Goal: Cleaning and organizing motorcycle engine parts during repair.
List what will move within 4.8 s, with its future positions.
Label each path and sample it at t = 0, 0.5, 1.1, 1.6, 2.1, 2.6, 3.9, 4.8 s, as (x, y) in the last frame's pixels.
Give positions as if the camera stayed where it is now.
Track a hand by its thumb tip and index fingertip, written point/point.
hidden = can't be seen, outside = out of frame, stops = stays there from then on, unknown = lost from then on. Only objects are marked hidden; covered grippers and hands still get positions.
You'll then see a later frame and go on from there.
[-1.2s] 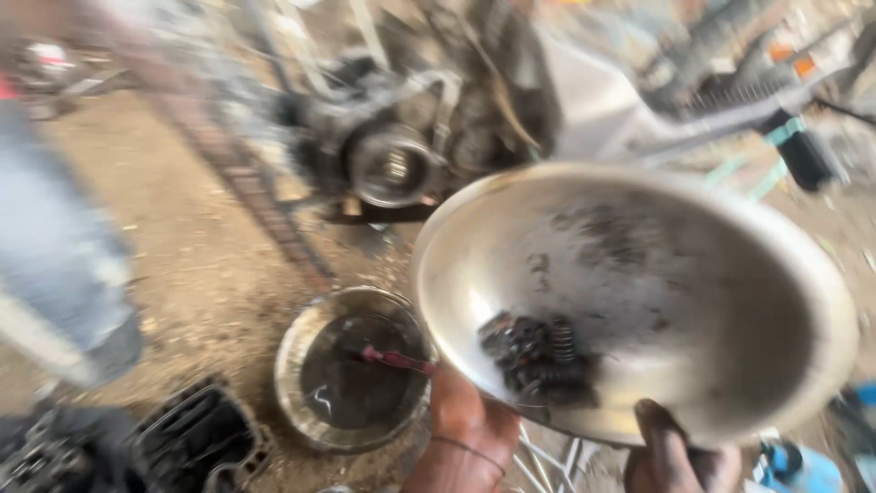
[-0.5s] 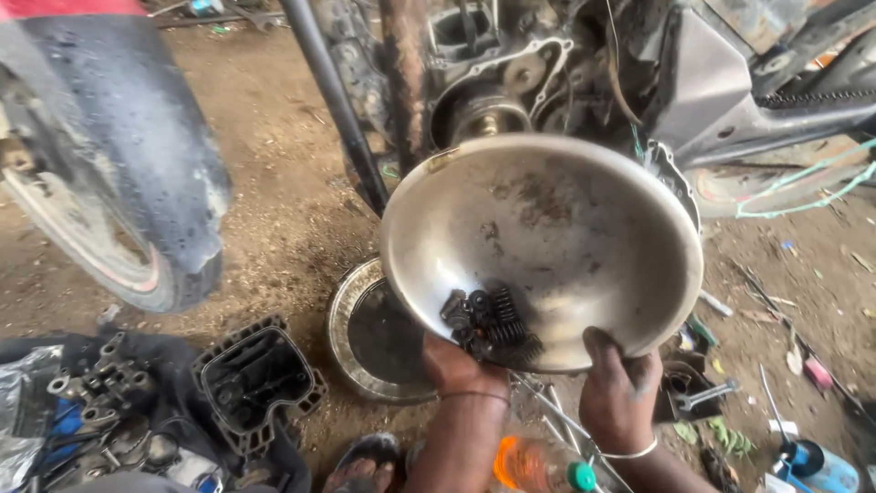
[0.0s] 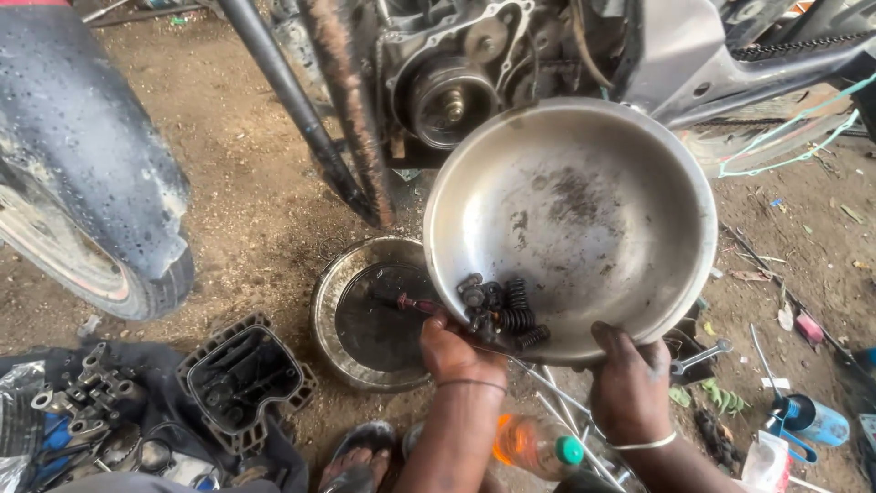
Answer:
large steel bowl: (569, 230) (612, 215) (736, 228) (677, 241) (642, 241) (634, 247) (628, 254) (603, 260)
bunch of black valve springs and small parts: (500, 311) (532, 284) (634, 285) (615, 307) (602, 310) (597, 314) (588, 318) (573, 325)
left hand: (439, 312)/(462, 284) (441, 302)/(454, 327) (521, 352)/(507, 311) (610, 302)/(600, 285) (597, 337)/(582, 326) (576, 334)/(571, 322) (587, 300)/(563, 289) (590, 301)/(546, 289)
right hand: (597, 328)/(589, 325) (629, 318)/(619, 302) (701, 338)/(704, 322) (681, 344)/(677, 326) (659, 345)/(645, 336) (658, 352)/(641, 342) (660, 354)/(642, 349) (636, 357)/(624, 343)

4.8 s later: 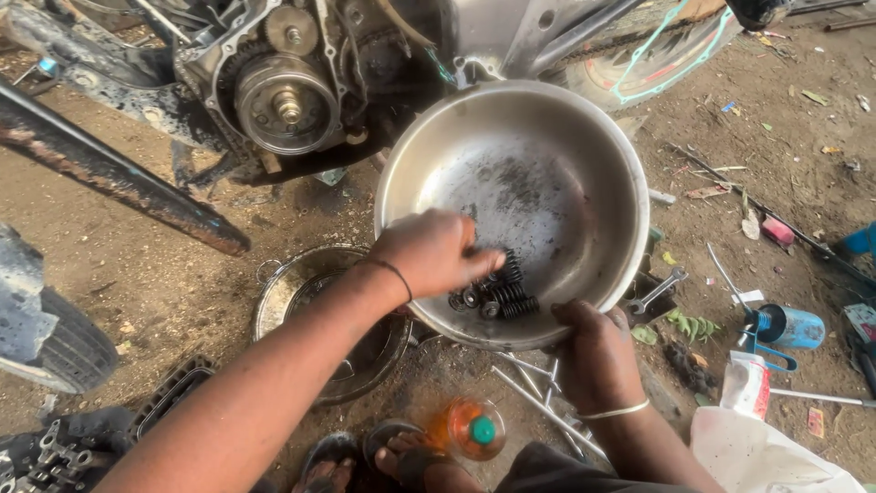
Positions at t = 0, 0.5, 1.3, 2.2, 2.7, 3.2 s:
large steel bowl: (512, 215) (508, 217) (556, 261) (599, 331) (592, 326) (587, 333)
bunch of black valve springs and small parts: (497, 289) (494, 294) (528, 327) (580, 359) (568, 377) (571, 384)
left hand: (494, 262)/(454, 261) (455, 289)/(443, 278) (477, 261)/(495, 289) (591, 303)/(559, 311) (533, 343)/(528, 344) (531, 356)/(526, 352)
right hand: (561, 306)/(554, 293) (556, 312)/(545, 302) (575, 374)/(574, 359) (602, 426)/(600, 413) (598, 425)/(599, 412) (594, 425)/(594, 418)

